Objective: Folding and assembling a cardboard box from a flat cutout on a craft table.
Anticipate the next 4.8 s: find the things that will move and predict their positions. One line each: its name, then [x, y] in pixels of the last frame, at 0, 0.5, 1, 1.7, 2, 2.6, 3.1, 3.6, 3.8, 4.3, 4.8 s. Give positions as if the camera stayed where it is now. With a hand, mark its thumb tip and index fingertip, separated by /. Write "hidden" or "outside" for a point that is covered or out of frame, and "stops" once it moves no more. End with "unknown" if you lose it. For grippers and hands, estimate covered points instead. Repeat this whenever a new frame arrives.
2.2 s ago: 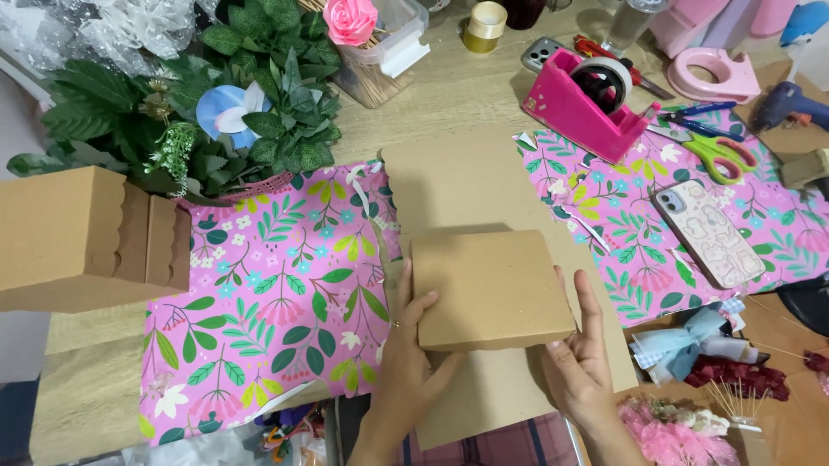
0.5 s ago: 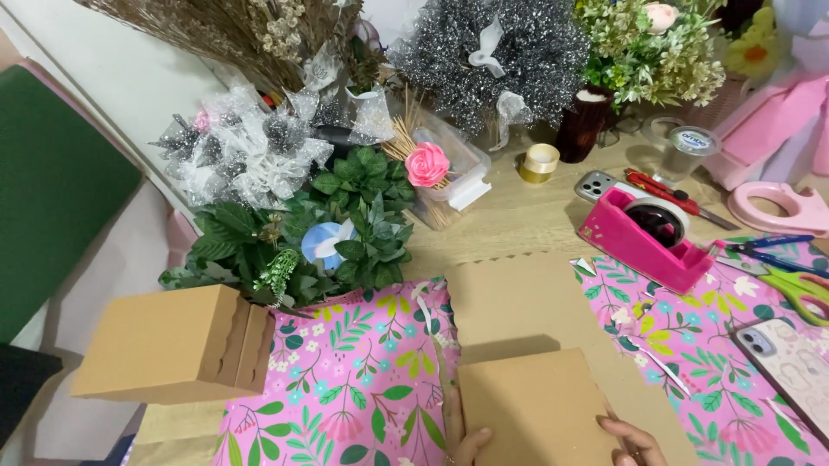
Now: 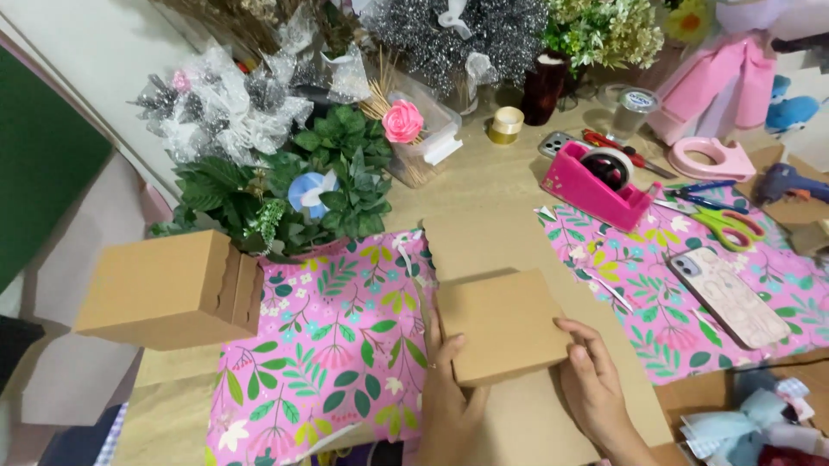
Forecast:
assembled brown cardboard box: [503, 325] [502, 327] [504, 331] [502, 328] [501, 329] [509, 327] [508, 333] [492, 343] [415, 342] [286, 366] [103, 274]
left hand: [482, 377]/[465, 342] [488, 384]/[467, 342] [474, 381]/[435, 318] [457, 367]/[433, 327] [458, 368]/[434, 326] [465, 364]/[437, 324] [465, 372]/[439, 334] [445, 391]/[418, 337] [358, 401]/[337, 357] [183, 446]/[209, 392] [201, 404]/[180, 390]
right hand: [577, 350]/[561, 325] [579, 349]/[563, 325] [576, 352]/[567, 315] [572, 356]/[563, 319] [572, 357]/[564, 320] [579, 361]/[572, 323] [581, 362]/[572, 324] [589, 384]/[564, 335] [494, 417]/[500, 336] [355, 411]/[326, 339] [180, 285]/[139, 261]

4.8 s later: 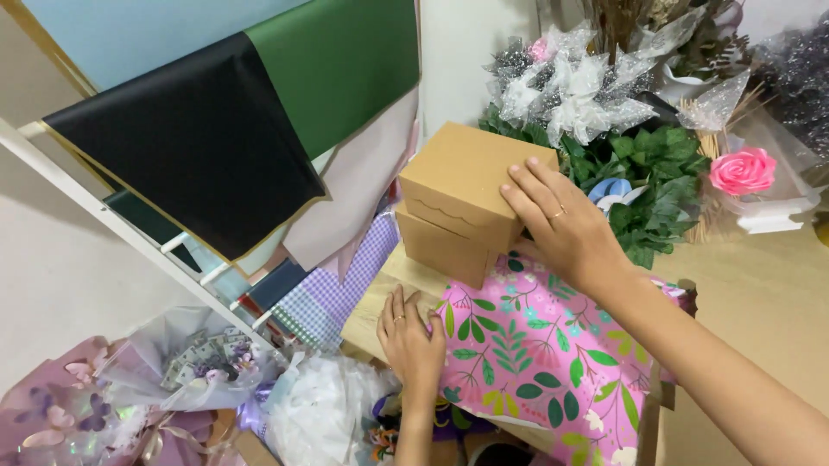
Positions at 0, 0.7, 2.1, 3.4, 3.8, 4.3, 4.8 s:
assembled brown cardboard box: [473, 184] [449, 183] [457, 185] hidden hidden hidden hidden
flat scalloped cardboard box cutout: [764, 337] [764, 337] [764, 337] outside outside outside outside
left hand: [429, 315]/[418, 294] [415, 184]/[394, 166] [379, 206]/[373, 196] outside outside outside outside/[746, 461]
right hand: [511, 222]/[509, 189] [466, 250]/[490, 176] [484, 241]/[496, 158] outside outside outside outside

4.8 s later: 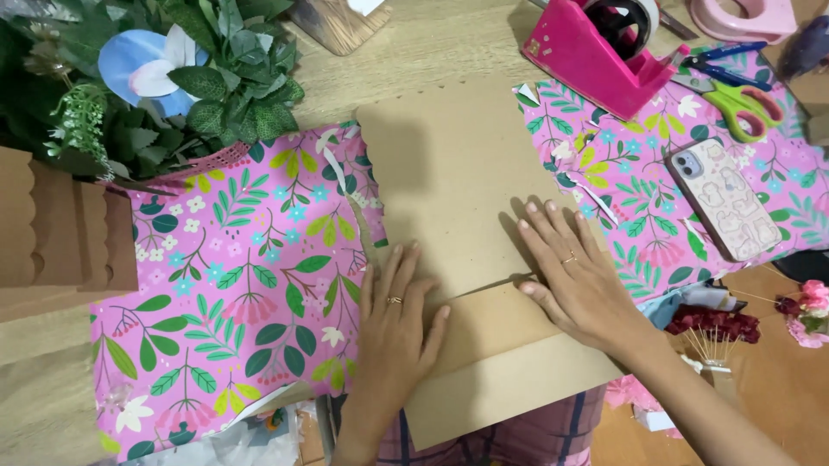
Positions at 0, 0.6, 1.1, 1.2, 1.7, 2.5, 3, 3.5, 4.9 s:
flat scalloped cardboard box cutout: [473, 233] [466, 238] [483, 249] [479, 241] [487, 252] [514, 317] [484, 242] [459, 221] [471, 215]
left hand: [443, 305]/[434, 289] [313, 343]/[329, 282] [364, 308]/[358, 269] [381, 301]/[384, 263] [405, 298]/[404, 260] [418, 313]/[449, 298] [424, 305]/[414, 260] [415, 256]/[360, 218] [387, 251]/[383, 235]
right hand: [521, 283]/[521, 220] [396, 334]/[393, 263] [376, 327]/[370, 266] [400, 316]/[402, 252] [565, 260]/[586, 205] [637, 401]/[627, 396] [552, 159]/[563, 154] [476, 156]/[474, 120] [389, 245]/[377, 191]

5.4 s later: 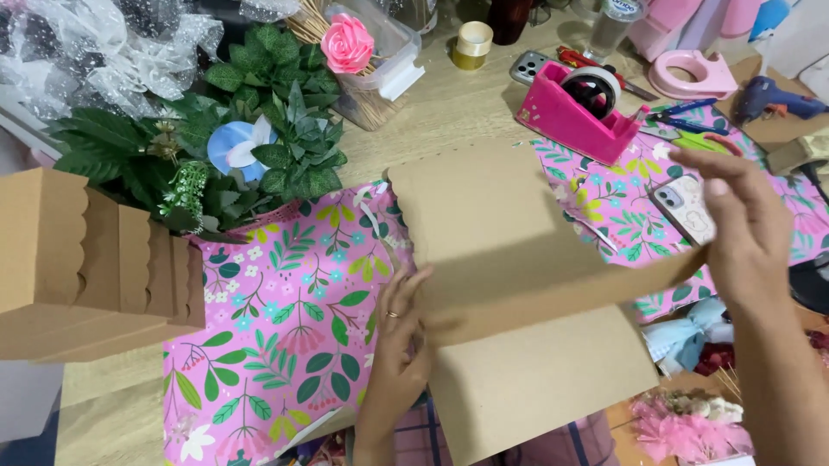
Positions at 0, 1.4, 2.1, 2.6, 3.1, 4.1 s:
flat scalloped cardboard box cutout: [518, 265] [551, 287] [502, 309] [480, 309] [479, 296] [486, 326]
left hand: [424, 338]/[432, 341] [485, 344]/[473, 295] [523, 340]/[477, 274] [514, 326]/[510, 286] [514, 333]/[494, 283] [448, 313]/[425, 272]
right hand: [707, 185]/[679, 165] [661, 272]/[680, 259] [611, 332]/[588, 265] [535, 364]/[511, 309] [505, 277]/[493, 225] [476, 264]/[474, 217]

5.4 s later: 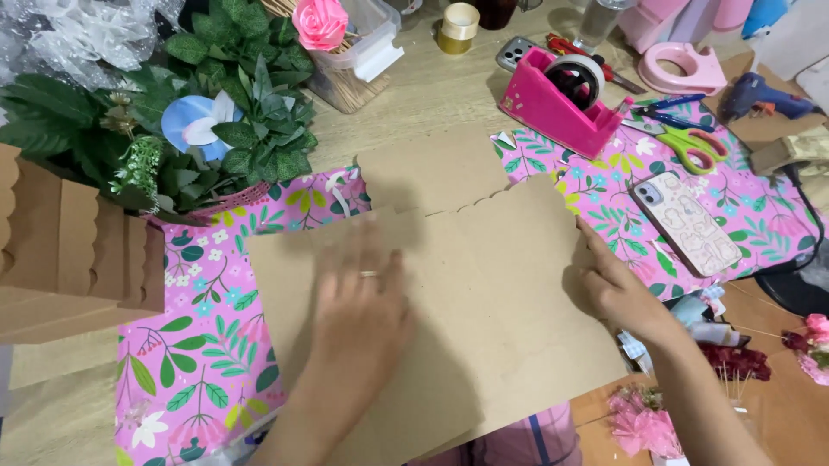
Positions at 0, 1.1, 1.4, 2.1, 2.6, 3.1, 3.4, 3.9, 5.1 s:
left hand: [418, 317]/[398, 256] [520, 244]/[505, 219] [442, 201]/[440, 174] [425, 204]/[407, 175] [422, 199]/[402, 174] [427, 203]/[408, 174] [430, 204]/[411, 172] [490, 240]/[486, 195] [535, 277]/[540, 241]
right hand: [587, 271]/[582, 221] [494, 301]/[511, 240] [482, 255]/[486, 204] [417, 175]/[420, 134] [426, 161]/[432, 122] [470, 215]/[477, 173] [505, 246]/[517, 199] [562, 243]/[559, 225] [589, 270]/[576, 269]

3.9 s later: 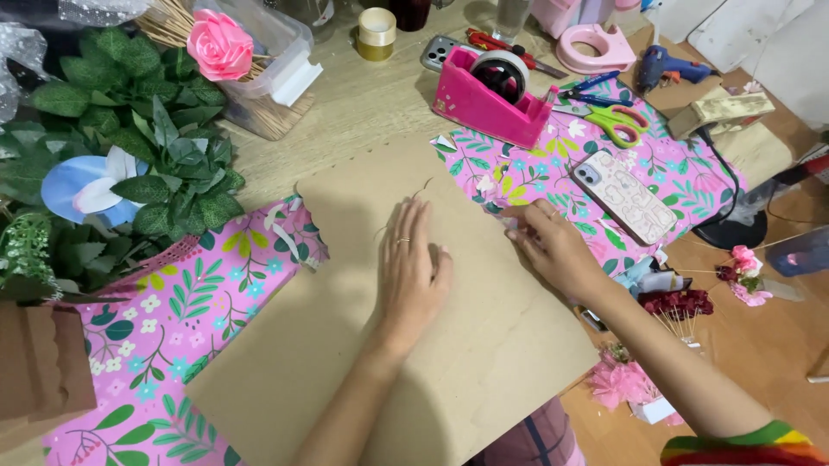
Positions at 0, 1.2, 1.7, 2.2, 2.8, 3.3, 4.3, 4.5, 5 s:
left hand: [441, 250]/[428, 206] [491, 279]/[491, 241] [493, 280]/[478, 234] [486, 271]/[467, 218] [448, 250]/[436, 201] [462, 259]/[460, 224] [383, 225]/[396, 200] [370, 221]/[383, 198] [367, 226]/[379, 200]
right hand: [511, 237]/[506, 220] [541, 261]/[529, 261] [488, 229]/[483, 200] [459, 186]/[464, 156] [501, 280]/[483, 248] [509, 337]/[493, 279] [425, 297]/[419, 239] [403, 285]/[401, 226] [396, 271]/[391, 223]

